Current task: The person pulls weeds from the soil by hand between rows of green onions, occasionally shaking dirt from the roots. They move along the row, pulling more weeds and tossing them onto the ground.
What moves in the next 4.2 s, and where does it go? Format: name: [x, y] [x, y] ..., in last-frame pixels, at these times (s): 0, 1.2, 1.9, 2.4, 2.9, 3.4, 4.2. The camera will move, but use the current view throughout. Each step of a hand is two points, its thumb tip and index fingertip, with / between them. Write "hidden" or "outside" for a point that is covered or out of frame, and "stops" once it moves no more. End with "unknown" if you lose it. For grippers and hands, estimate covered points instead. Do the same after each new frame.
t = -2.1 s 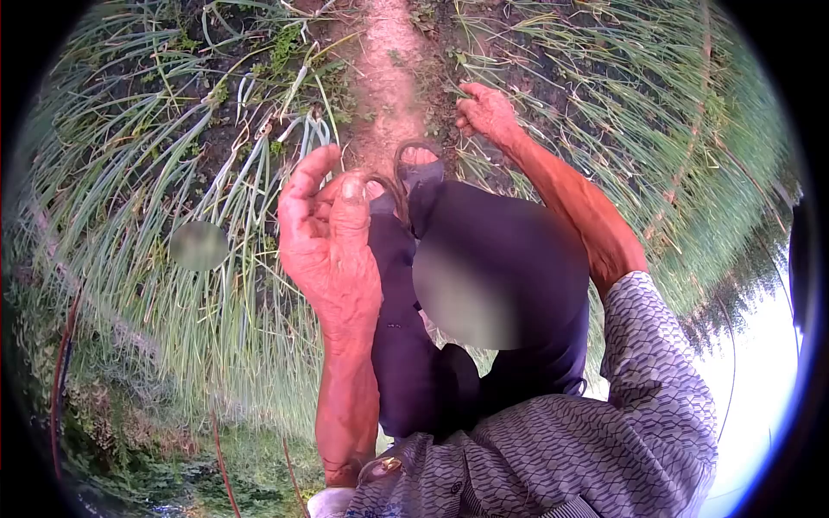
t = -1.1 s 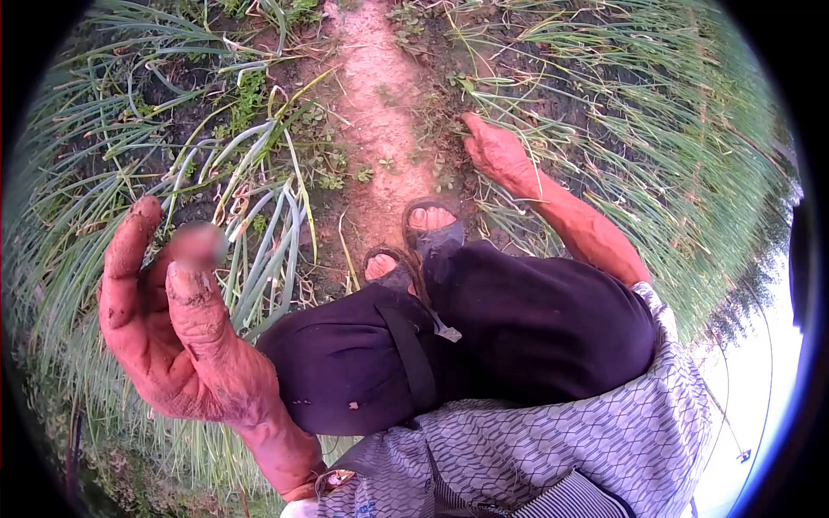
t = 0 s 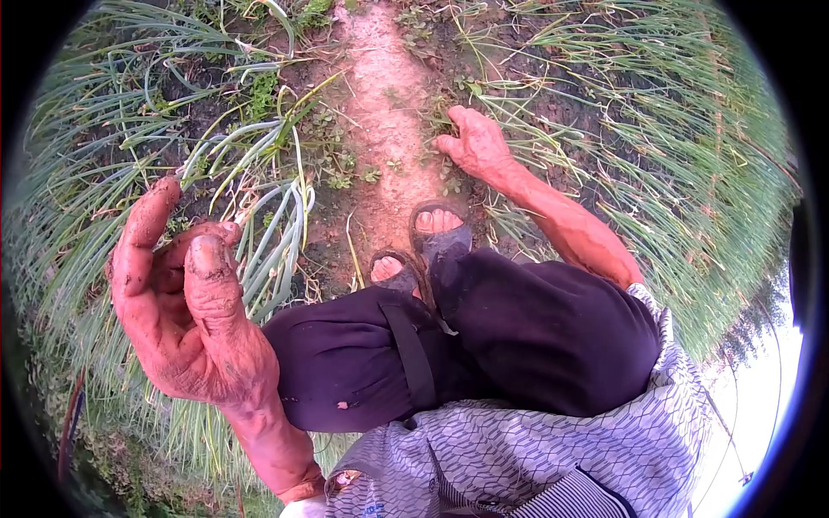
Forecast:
bunch of leafy weeds and grass: [444, 126] [427, 115] [421, 112] [467, 139] [440, 141] [455, 155] [451, 114]
left hand: [199, 238]/[148, 203] [223, 285]/[179, 231] [214, 295]/[167, 252] [232, 279]/[178, 231] [234, 278]/[175, 230] [239, 281]/[180, 225] [242, 267]/[190, 221]
right hand: [443, 138]/[452, 119] [445, 140]/[445, 124] [440, 131]/[442, 119] [470, 153]/[472, 148] [450, 155]/[457, 147] [459, 174]/[466, 176] [461, 127]/[462, 115]

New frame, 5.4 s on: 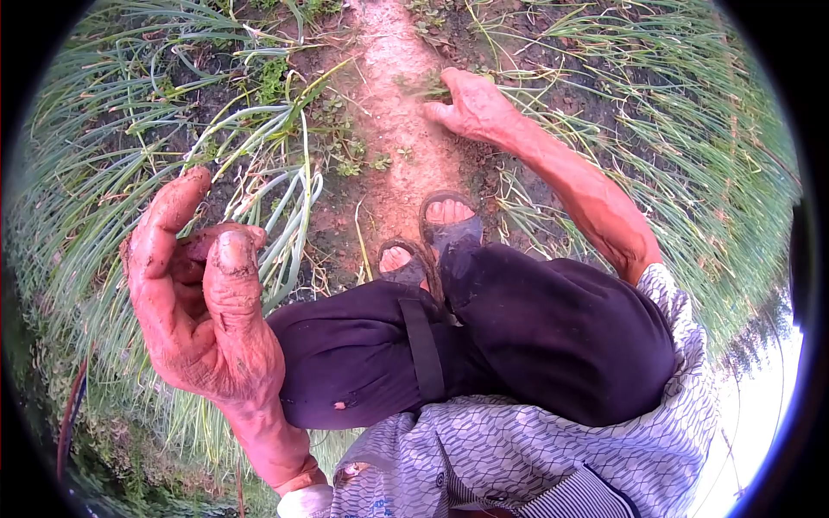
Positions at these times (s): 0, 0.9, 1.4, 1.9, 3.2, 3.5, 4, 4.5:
bunch of leafy weeds and grass: [429, 88] [471, 53] [457, 61] [420, 83] [413, 9] [438, 11] outside outside
left hand: [225, 233]/[176, 190] [212, 239]/[170, 198] [220, 232]/[179, 192] [232, 225]/[193, 187] [244, 225]/[198, 184] [236, 224]/[195, 187] [229, 223]/[186, 185] [230, 207]/[192, 171]
right hand: [432, 104]/[451, 88] [481, 62]/[486, 56] [469, 69]/[475, 67] [426, 93]/[434, 72] [420, 17]/[423, 7] outside outside outside

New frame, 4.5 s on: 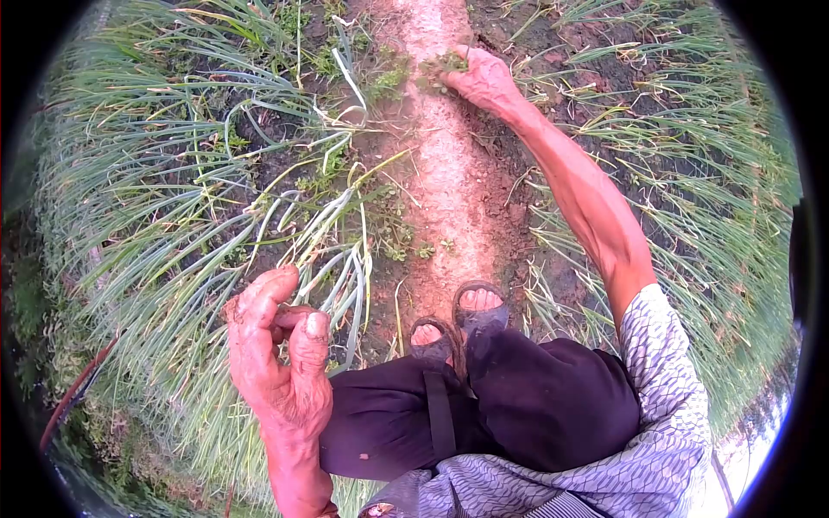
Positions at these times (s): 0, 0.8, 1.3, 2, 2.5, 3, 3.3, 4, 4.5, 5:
bunch of leafy weeds and grass: [444, 67] [410, 73] [410, 74] [392, 69] [440, 72] [391, 117] [404, 72] [381, 184] [366, 201] [352, 207]
left hand: [317, 313]/[286, 279] [318, 317]/[286, 284] [326, 327]/[289, 295] [315, 337]/[280, 307] [313, 337]/[281, 297] [299, 346]/[263, 316] [293, 354]/[257, 321] [289, 363]/[252, 330] [282, 378]/[248, 339] [272, 376]/[237, 349]
right hand: [443, 74]/[451, 53] [415, 80]/[412, 65] [416, 76]/[416, 66] [407, 71]/[409, 73] [440, 83]/[432, 82] [406, 122]/[410, 118] [413, 69]/[417, 64] [403, 180]/[401, 178] [381, 205]/[381, 200] [367, 224]/[367, 218]

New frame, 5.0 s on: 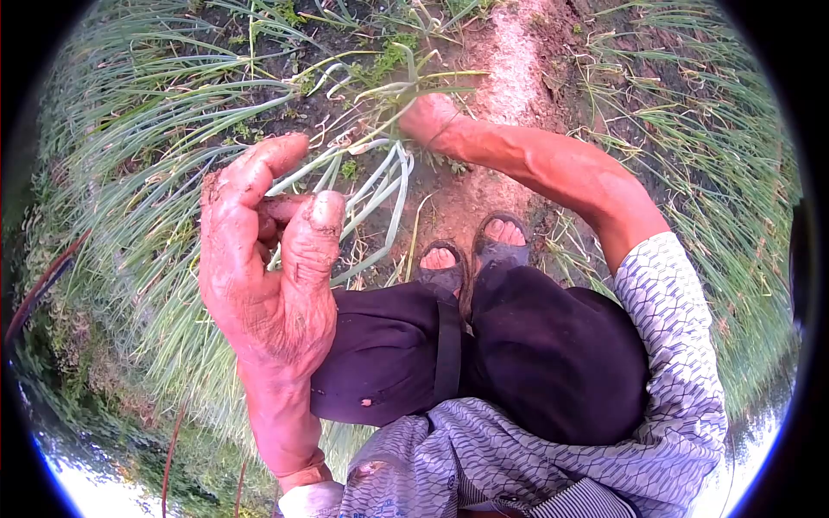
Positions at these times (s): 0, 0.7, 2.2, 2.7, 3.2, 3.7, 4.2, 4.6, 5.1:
bunch of leafy weeds and grass: [400, 106] [403, 104] [378, 84] [442, 121] [575, 110] [549, 47] hidden hidden hidden
left hand: [332, 198]/[290, 149] [316, 230]/[261, 171] [299, 231]/[257, 169] [311, 220]/[273, 154] [295, 238]/[268, 163] [522, 183]/[531, 20] unknown
right hand: [412, 126]/[413, 122] [426, 124]/[427, 120] [398, 114]/[394, 104] [451, 131]/[439, 120] [546, 74]/[525, 77] [596, 64]/[512, 42] [605, 185]/[521, 124] [507, 79]/[478, 59] [597, 78]/[586, 68]

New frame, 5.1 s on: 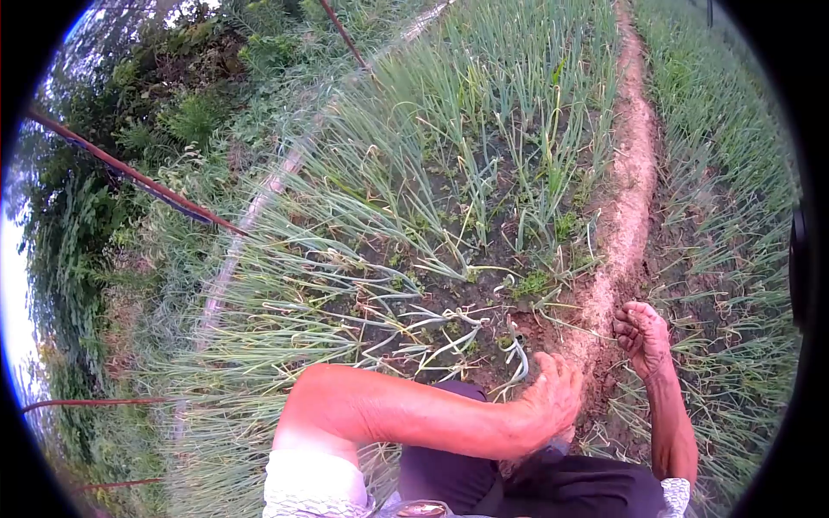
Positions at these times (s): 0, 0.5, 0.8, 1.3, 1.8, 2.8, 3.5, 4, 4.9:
left hand: [560, 404]/[565, 378] [505, 347]/[499, 337] [517, 350]/[521, 346] [483, 354]/[491, 345] [493, 352]/[524, 352] [471, 353]/[485, 357] [483, 344]/[489, 342] [622, 286]/[619, 270] [614, 259]/[611, 256]
right hand: [634, 310]/[631, 306] [596, 273]/[594, 270] [633, 274]/[631, 270] [665, 276]/[661, 270] [672, 304]/[669, 298] [697, 323]/[695, 317] [741, 338]/[736, 335] [716, 349]/[713, 346] [702, 359]/[698, 358]

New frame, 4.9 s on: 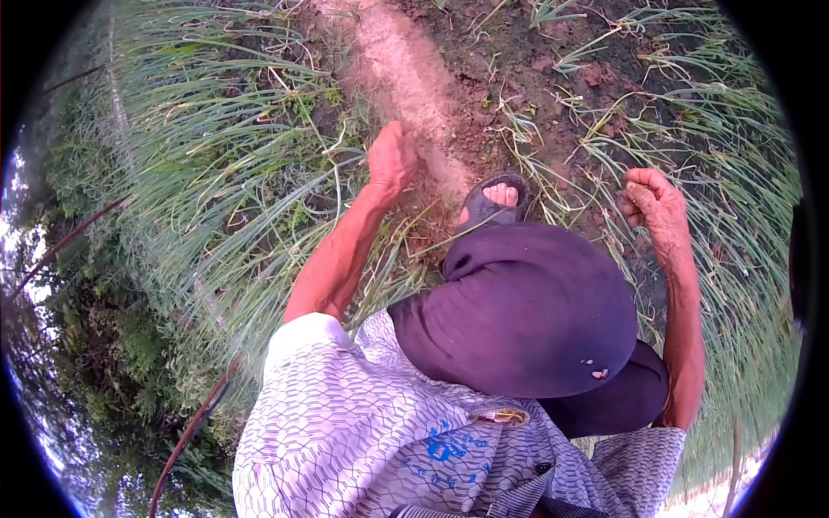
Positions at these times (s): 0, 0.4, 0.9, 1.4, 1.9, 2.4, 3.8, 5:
left hand: [414, 135]/[408, 132] [377, 166]/[372, 160] [375, 159]/[374, 163] [384, 151]/[383, 163] [383, 155]/[380, 167] [378, 150]/[378, 163] [405, 155]/[392, 144] [404, 154]/[402, 155]
right hand: [632, 187]/[627, 178] [645, 223]/[640, 217] [642, 230]/[637, 223] [643, 228]/[639, 222] [647, 230]/[644, 222] [642, 231]/[639, 224] [646, 234]/[643, 227] [651, 234]/[648, 229]

